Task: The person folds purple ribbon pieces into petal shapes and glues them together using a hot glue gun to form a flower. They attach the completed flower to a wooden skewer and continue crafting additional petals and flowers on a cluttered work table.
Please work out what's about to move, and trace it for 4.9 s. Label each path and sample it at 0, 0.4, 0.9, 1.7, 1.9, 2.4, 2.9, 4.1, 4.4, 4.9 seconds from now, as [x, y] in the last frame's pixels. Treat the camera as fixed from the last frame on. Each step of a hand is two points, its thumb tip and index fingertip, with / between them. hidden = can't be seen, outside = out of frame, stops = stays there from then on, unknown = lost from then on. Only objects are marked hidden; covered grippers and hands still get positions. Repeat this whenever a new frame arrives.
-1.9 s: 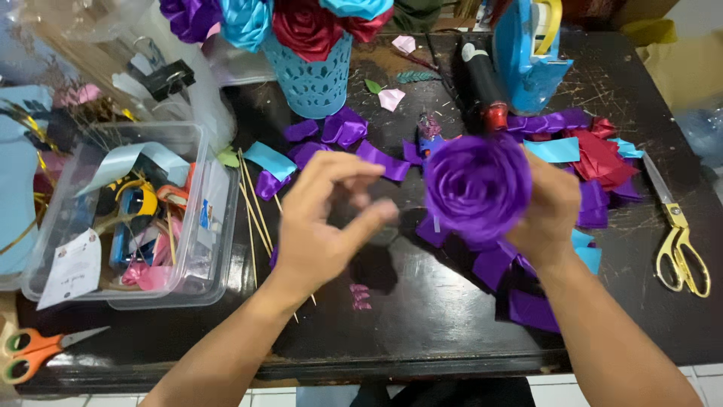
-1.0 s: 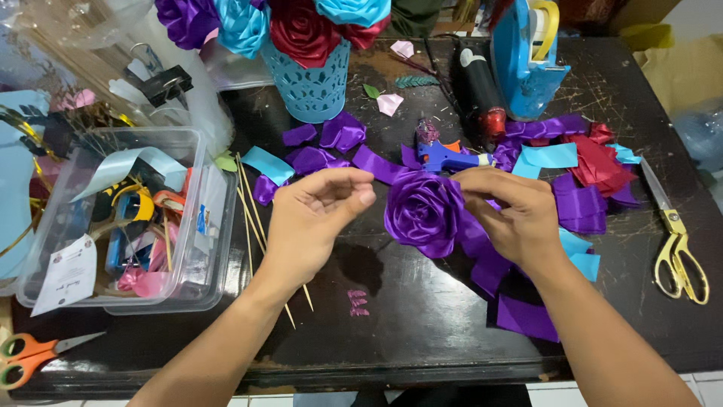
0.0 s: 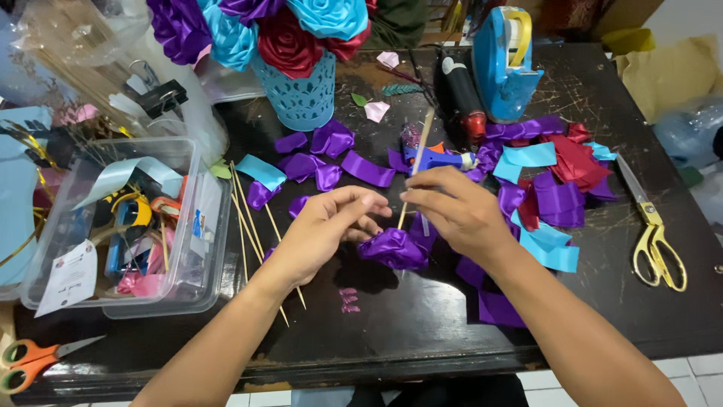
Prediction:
purple ribbon rose on a wooden skewer: [395, 246] [378, 223] [405, 245] [372, 181] [372, 177] [353, 213] [345, 204] [335, 186] stops
purple ribbon petal piece: hidden hidden hidden hidden hidden hidden hidden [457, 230] [456, 248] [433, 242]
left hand: [372, 196]/[388, 202] [313, 167]/[394, 201] [324, 176]/[400, 211] [364, 192]/[360, 182] [372, 201]/[358, 191] [378, 219]/[383, 192] [362, 209]/[362, 197] [381, 231]/[395, 224] [438, 247]/[423, 192] [418, 232]/[423, 216]
right hand: [413, 198]/[403, 198] [410, 194]/[401, 192] [410, 189]/[405, 191] [422, 192]/[423, 194] [422, 193]/[419, 191] [412, 210]/[405, 213] [414, 206]/[409, 203] [463, 208]/[453, 196] [440, 206]/[434, 203] [454, 225]/[451, 226]

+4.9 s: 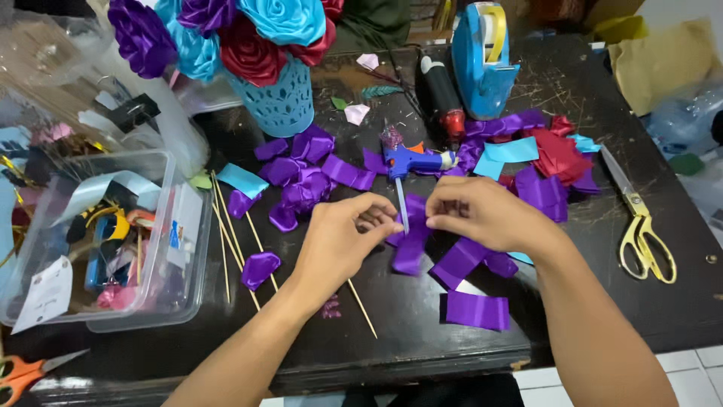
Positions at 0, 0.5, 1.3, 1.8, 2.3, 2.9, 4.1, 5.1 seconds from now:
blue hot glue gun: [411, 162] [411, 162] [420, 147] [468, 132] [437, 164] [437, 162] [427, 175] [409, 161]
purple ribbon petal piece: [411, 241] [393, 237] [325, 177] [339, 174] [353, 185] [354, 186] [323, 153] [333, 158]
purple ribbon strip: [404, 220] [404, 227] [403, 235] stops
left hand: [394, 231]/[399, 215] [404, 234]/[407, 200] [322, 160]/[322, 141] [339, 165]/[332, 144] [356, 174]/[347, 153] [357, 174]/[348, 153] [325, 160]/[305, 128] [335, 163]/[318, 128]
right hand: [433, 223]/[430, 224] [409, 221]/[406, 219] [441, 162]/[433, 138] [450, 154]/[433, 145] [417, 176]/[427, 201] [418, 172]/[429, 200] [412, 183]/[430, 204] [429, 177]/[418, 149]

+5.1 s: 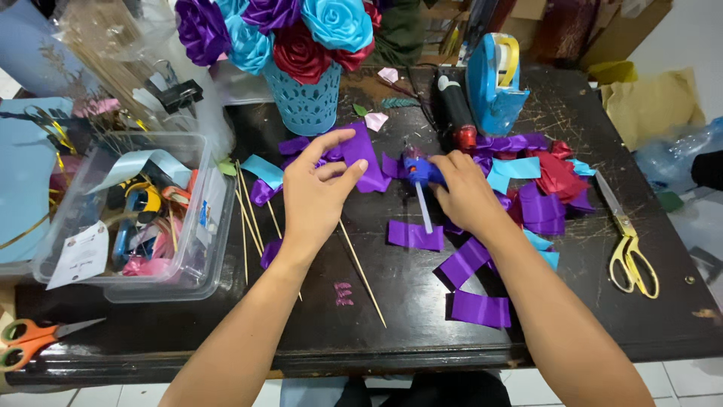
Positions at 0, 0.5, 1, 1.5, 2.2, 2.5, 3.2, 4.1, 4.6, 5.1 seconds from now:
purple ribbon petal piece: [364, 157] [417, 199] [416, 207] [413, 213] [412, 215] [413, 219] [417, 219] [422, 224] [424, 213] [416, 209]
left hand: [364, 163]/[352, 129] [420, 205]/[417, 174] [398, 175]/[408, 170] [409, 189]/[404, 178] [407, 186]/[404, 183] [405, 189]/[402, 186] [406, 190]/[408, 188] [419, 212]/[414, 187] [424, 223]/[415, 200] [406, 208]/[405, 179]
right hand: [438, 188]/[431, 161] [433, 186]/[434, 173] [426, 188]/[430, 186] [423, 191]/[424, 190] [419, 196]/[420, 188] [419, 199]/[418, 191] [429, 195]/[420, 190] [427, 198]/[422, 198] [434, 187]/[431, 192] [416, 212]/[415, 193]

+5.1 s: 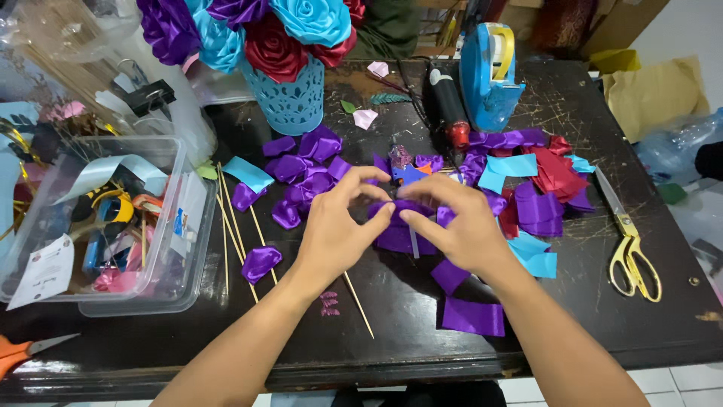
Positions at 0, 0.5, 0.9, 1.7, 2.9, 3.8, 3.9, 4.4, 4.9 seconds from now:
purple ribbon petal piece: [402, 211] [395, 197] [403, 207] [397, 212] [405, 220] [402, 223] [402, 222] stops
purple ribbon strip: [473, 317] [473, 317] [473, 317] [498, 339] [487, 337] stops
left hand: [391, 211]/[389, 180] [391, 194]/[388, 187] [405, 201]/[402, 190] [395, 194]/[395, 190] [401, 202]/[400, 190] [403, 201]/[396, 186] [400, 201]/[392, 184] [410, 214]/[389, 178] [403, 209]/[390, 181]
right hand: [402, 215]/[401, 195] [403, 198]/[411, 187] [412, 191]/[419, 179] [407, 193]/[407, 183] [412, 193]/[409, 184] [407, 200]/[403, 198] [404, 201]/[401, 200] [412, 197]/[407, 197] [413, 199]/[411, 197]

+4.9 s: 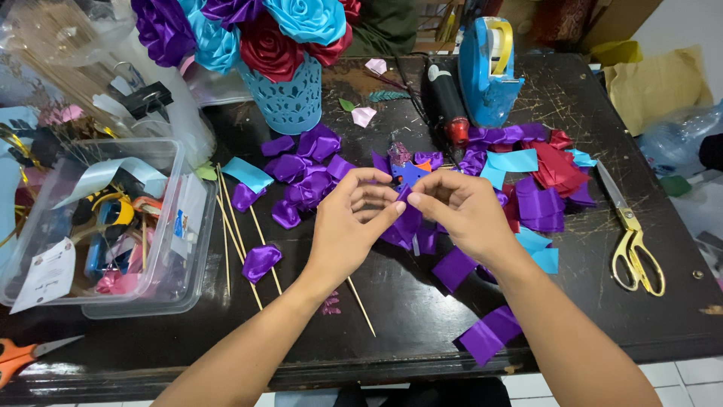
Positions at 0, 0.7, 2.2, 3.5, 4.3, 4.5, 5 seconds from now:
purple ribbon petal piece: [406, 217] [413, 208] [412, 206] [393, 202] [396, 209] [397, 212] [387, 208]
left hand: [403, 208]/[389, 181] [368, 172]/[371, 162] [372, 182]/[366, 156] [388, 194]/[388, 188] [404, 230]/[411, 217] [404, 235]/[413, 221] [401, 225]/[407, 211]
right hand: [413, 197]/[411, 196] [420, 190]/[419, 188] [419, 190]/[418, 188] [421, 186]/[421, 181] [460, 194]/[456, 202] [549, 223]/[553, 220] [621, 268]/[638, 272]

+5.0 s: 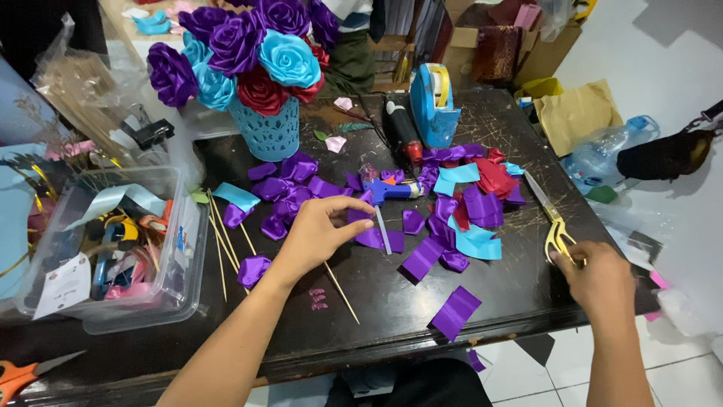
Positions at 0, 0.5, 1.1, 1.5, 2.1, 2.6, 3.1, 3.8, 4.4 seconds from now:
purple ribbon petal piece: [361, 211] [376, 216] [321, 184] [302, 183] [314, 192] [324, 189] stops
gold-handled scissors: [554, 220] [549, 227] [450, 194] [396, 176] [403, 203] [402, 209] stops
left hand: [373, 224]/[377, 213] [380, 237]/[387, 223] [335, 194]/[336, 183] [318, 188]/[318, 174] [329, 201]/[327, 183] [338, 209]/[339, 192] stops
right hand: [553, 255]/[567, 257] [531, 263]/[547, 260] [460, 237]/[480, 248] [415, 224]/[436, 219] [433, 246]/[459, 241] [433, 253]/[463, 237] stops

